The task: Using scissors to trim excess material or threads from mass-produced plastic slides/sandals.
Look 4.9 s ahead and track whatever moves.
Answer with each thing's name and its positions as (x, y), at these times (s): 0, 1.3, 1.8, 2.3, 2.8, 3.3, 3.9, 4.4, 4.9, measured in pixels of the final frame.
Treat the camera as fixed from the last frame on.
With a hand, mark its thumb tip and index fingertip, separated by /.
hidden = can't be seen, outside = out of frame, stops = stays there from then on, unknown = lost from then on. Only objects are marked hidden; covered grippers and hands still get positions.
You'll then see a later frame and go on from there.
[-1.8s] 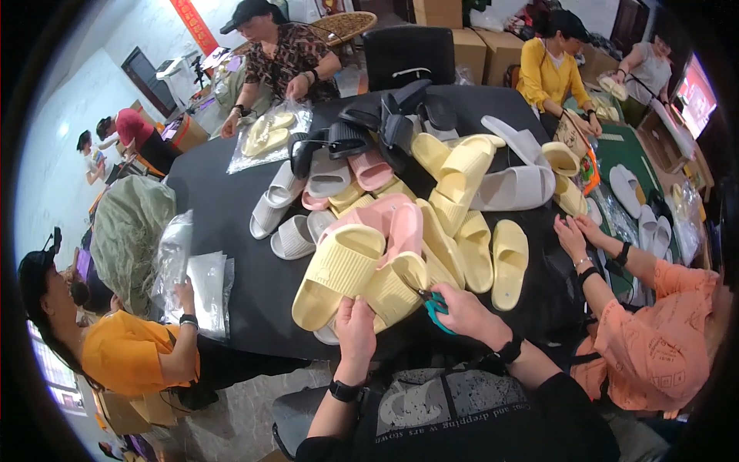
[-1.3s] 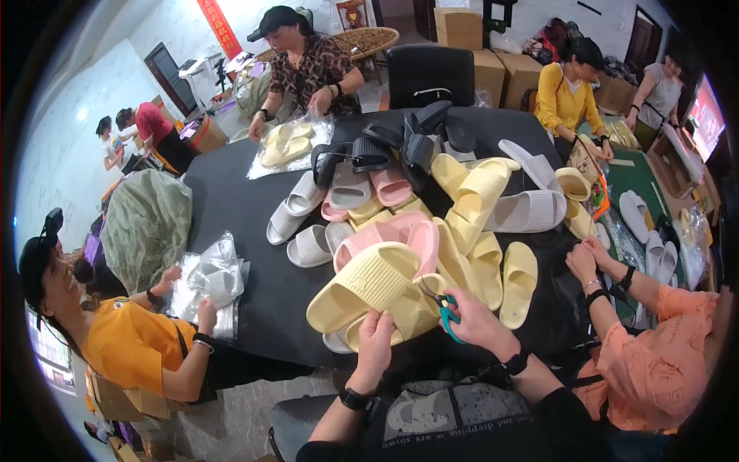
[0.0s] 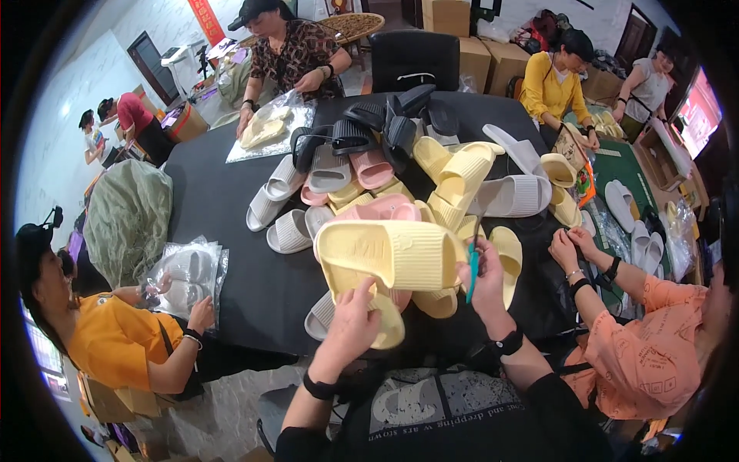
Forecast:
teal-handled scissors: (473, 260) (417, 252) (437, 253) (493, 267) (511, 284) (512, 265) (521, 266) (502, 201) (465, 193)
yellow slide sandal: (393, 254) (375, 277) (390, 266) (431, 234) (495, 222) (493, 244) (556, 231) hidden hidden
yellow slide sandal: (372, 306) (343, 292) (363, 272) (399, 239) (457, 233) (475, 246) (585, 254) hidden hidden
left hand: (375, 310)/(375, 284) (326, 299)/(313, 285) (301, 300)/(301, 285) (320, 257)/(326, 248) (410, 251)/(414, 235) (415, 255)/(407, 237) (359, 341)/(363, 335) (383, 459)/(385, 459) outside
right hand: (458, 266)/(469, 242) (416, 261)/(416, 238) (429, 260)/(432, 237) (492, 263)/(489, 252) (503, 285)/(517, 277) (511, 270)/(524, 260) (514, 266)/(527, 249) (491, 192)/(491, 188) (452, 185)/(450, 182)

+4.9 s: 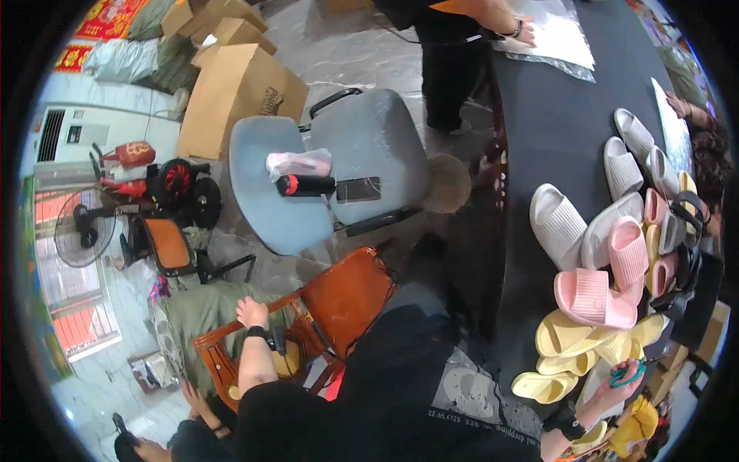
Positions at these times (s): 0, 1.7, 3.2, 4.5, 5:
carved wooden chair: (303, 323) (312, 326) (237, 340) stops
left hand: (261, 306)/(250, 301) (383, 271)/(375, 263) (270, 203)/(253, 204) (237, 150)/(220, 140) (239, 169)/(228, 160)
right hand: (636, 363)/(637, 359) (621, 366)/(624, 367) (650, 354)/(657, 354) (650, 362)/(656, 355) (662, 345)/(667, 335)

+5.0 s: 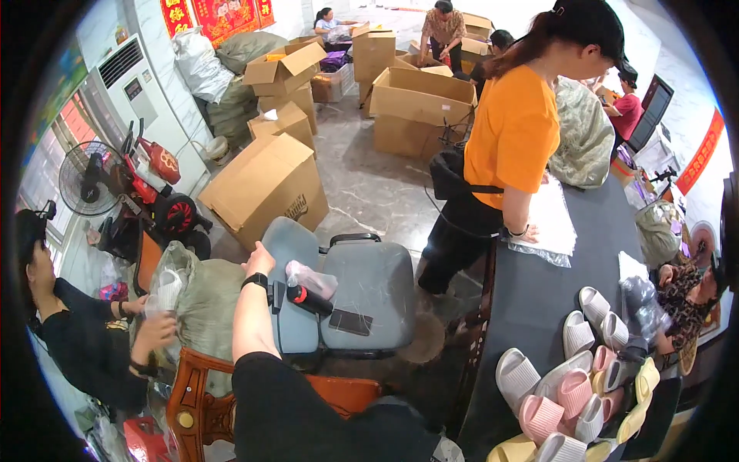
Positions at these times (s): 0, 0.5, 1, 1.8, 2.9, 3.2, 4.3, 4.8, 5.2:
teal-handled scissors: hidden hidden outside outside (530, 454) (519, 447) (518, 446) outside outside
left hand: (264, 258)/(257, 244) (302, 265)/(295, 258) (473, 370)/(480, 364) (565, 422)/(564, 419) (483, 371)/(484, 366) (380, 293)/(378, 288) (313, 278)/(317, 280) (408, 305)/(409, 304) (516, 407)/(523, 402)
right hand: (607, 448)/(612, 441) outside (500, 458)/(513, 453) outside (540, 447)/(545, 440) (526, 437)/(529, 432) (534, 435)/(527, 433) (513, 457)/(522, 453) outside

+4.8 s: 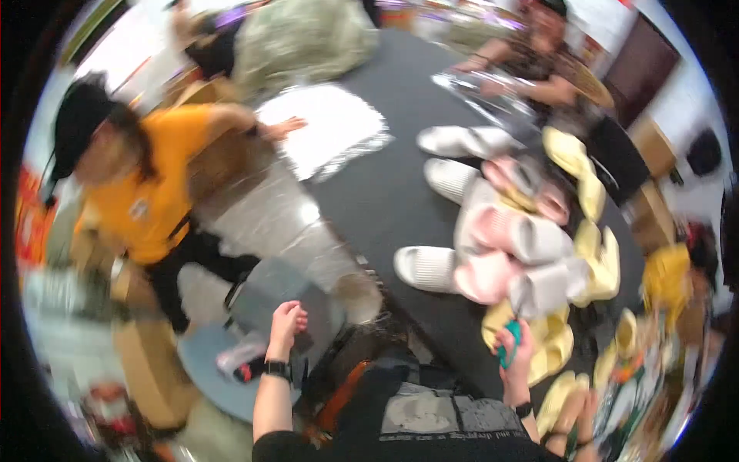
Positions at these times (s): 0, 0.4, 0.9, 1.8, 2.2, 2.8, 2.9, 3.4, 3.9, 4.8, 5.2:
teal-handled scissors: (510, 337) (528, 354) (530, 356) (503, 328) (511, 327) (519, 341) (521, 343) (527, 340) (526, 340) (552, 316) (553, 314)
light grey slide sandal: (538, 240) (538, 240) (538, 240) (538, 240) (538, 240) (538, 240) (538, 240) (538, 240) (538, 240) (550, 246) (549, 254)
thin plastic thread: hidden hidden hidden (505, 288) (503, 286) (417, 211) (385, 219) hidden hidden hidden hidden
left hand: (298, 306)/(300, 303) (456, 295)/(459, 285) (508, 274)/(511, 268) (505, 288)/(501, 285) (500, 287)/(496, 283) (394, 246)/(390, 250) (366, 250)/(361, 254) (356, 315)/(351, 314) (380, 310)/(377, 301) (521, 263)/(518, 245) (515, 274)/(513, 262)
right hand: (503, 331)/(512, 317) (523, 350)/(530, 341) (526, 355)/(531, 344) (498, 328)/(495, 315) (504, 328)/(502, 322) (511, 346)/(513, 332) (512, 347)/(514, 334) (519, 341)/(522, 329) (518, 342)/(523, 331) (548, 317)/(561, 305) (549, 314)/(562, 300)

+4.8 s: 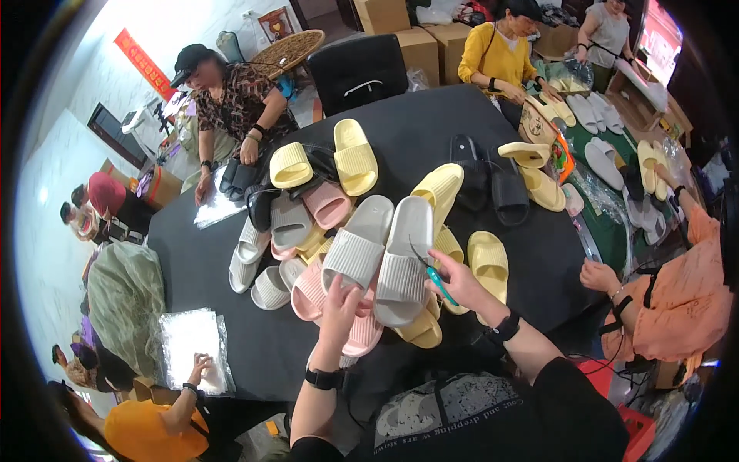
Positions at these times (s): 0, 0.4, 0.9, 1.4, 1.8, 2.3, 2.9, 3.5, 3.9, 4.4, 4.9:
teal-handled scissors: (433, 274) (430, 274) (426, 279) (426, 281) (439, 293) (442, 324) (438, 315) (442, 302) (431, 287) (452, 262) (509, 236)
light grey slide sandal: (358, 245) (362, 256) (365, 250) (368, 273) (327, 252) (310, 277) (322, 280) (344, 280) (366, 285) (375, 284) (421, 260)
light grey slide sandal: (405, 261) (411, 262) (415, 261) (416, 269) (361, 325) (379, 295) (394, 291) (398, 307) (413, 329) (418, 342) (383, 321)
left hand: (356, 290)/(343, 275) (358, 309)/(353, 295) (387, 275)/(374, 247) (396, 293)/(393, 271) (346, 289)/(339, 283) (337, 309)/(317, 290) (359, 309)/(333, 292) (376, 314)/(350, 295) (394, 327)/(376, 307) (398, 334)/(395, 313) (406, 341)/(416, 325)
right hand: (429, 283)/(431, 254) (425, 282)/(424, 253) (422, 289)/(421, 256) (420, 291)/(419, 270) (429, 307)/(424, 278) (439, 336)/(439, 304) (434, 321)/(440, 298) (438, 308)/(443, 287) (432, 293)/(433, 271) (440, 271)/(446, 248) (496, 242)/(504, 220)

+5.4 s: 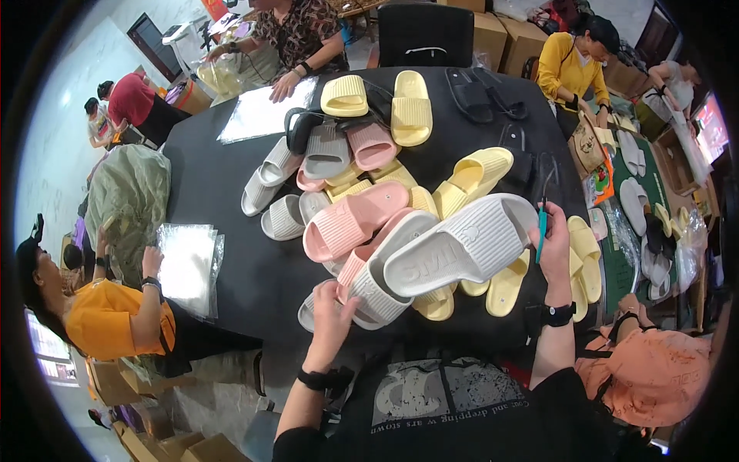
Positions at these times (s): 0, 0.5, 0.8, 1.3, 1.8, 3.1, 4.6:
teal-handled scissors: (542, 222) (502, 226) (487, 229) (537, 235) (554, 257) (497, 283) (437, 327)
light grey slide sandal: (462, 244) (437, 256) (428, 265) (475, 257) (538, 186) (528, 179) (528, 179)
light grey slide sandal: (387, 275) (388, 299) (390, 309) (429, 304) (526, 225) (538, 225) (538, 225)
yellow slide sandal: (434, 300) (434, 300) (434, 300) (434, 300) (434, 300) (452, 286) (345, 275)
yellow slide sandal: hidden hidden (447, 219) (447, 219) (447, 219) (463, 254) (418, 259)
left hand: (354, 299)/(342, 285) (345, 312)/(349, 300) (351, 312)/(355, 296) (399, 316)/(410, 279) (478, 263)/(474, 231) (436, 249)/(441, 244) (353, 300)/(343, 276)
right hand: (531, 227)/(541, 205) (493, 233)/(499, 204) (477, 241)/(484, 216) (529, 234)/(541, 222) (544, 252)/(562, 236) (488, 286)/(498, 268) (435, 338)/(429, 321)

